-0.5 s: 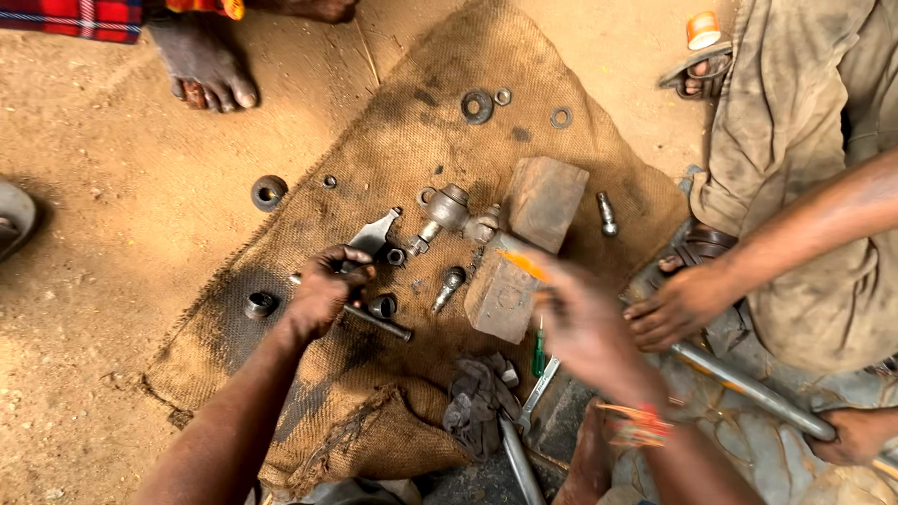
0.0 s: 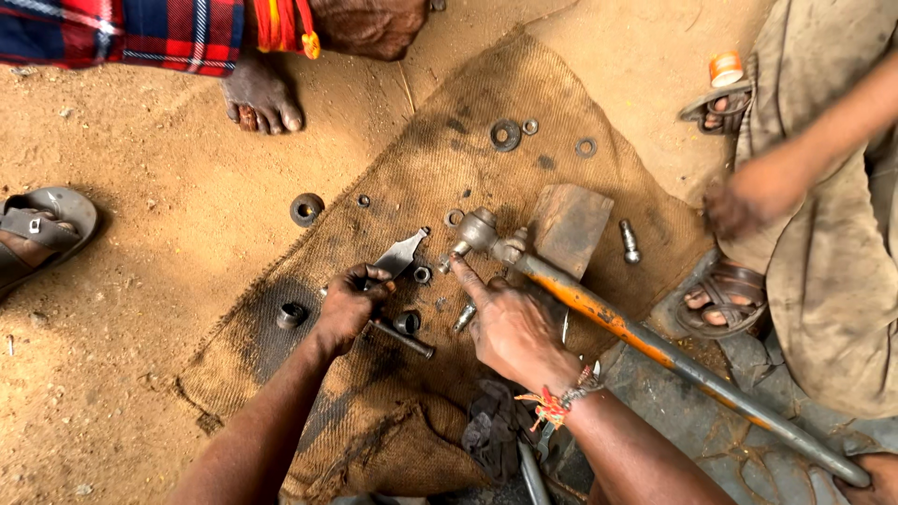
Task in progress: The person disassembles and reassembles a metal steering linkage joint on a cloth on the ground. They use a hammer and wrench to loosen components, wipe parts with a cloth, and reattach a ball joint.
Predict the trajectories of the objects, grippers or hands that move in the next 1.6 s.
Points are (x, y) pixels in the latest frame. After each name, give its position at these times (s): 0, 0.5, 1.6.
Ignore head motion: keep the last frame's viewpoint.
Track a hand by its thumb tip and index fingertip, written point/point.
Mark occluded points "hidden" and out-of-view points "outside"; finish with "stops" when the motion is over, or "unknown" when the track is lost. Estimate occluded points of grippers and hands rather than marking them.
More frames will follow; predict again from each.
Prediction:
short steel punch rod: (384, 327) (395, 330) (407, 328)
right hand: (482, 316)/(463, 249) (506, 323)/(502, 251) outside

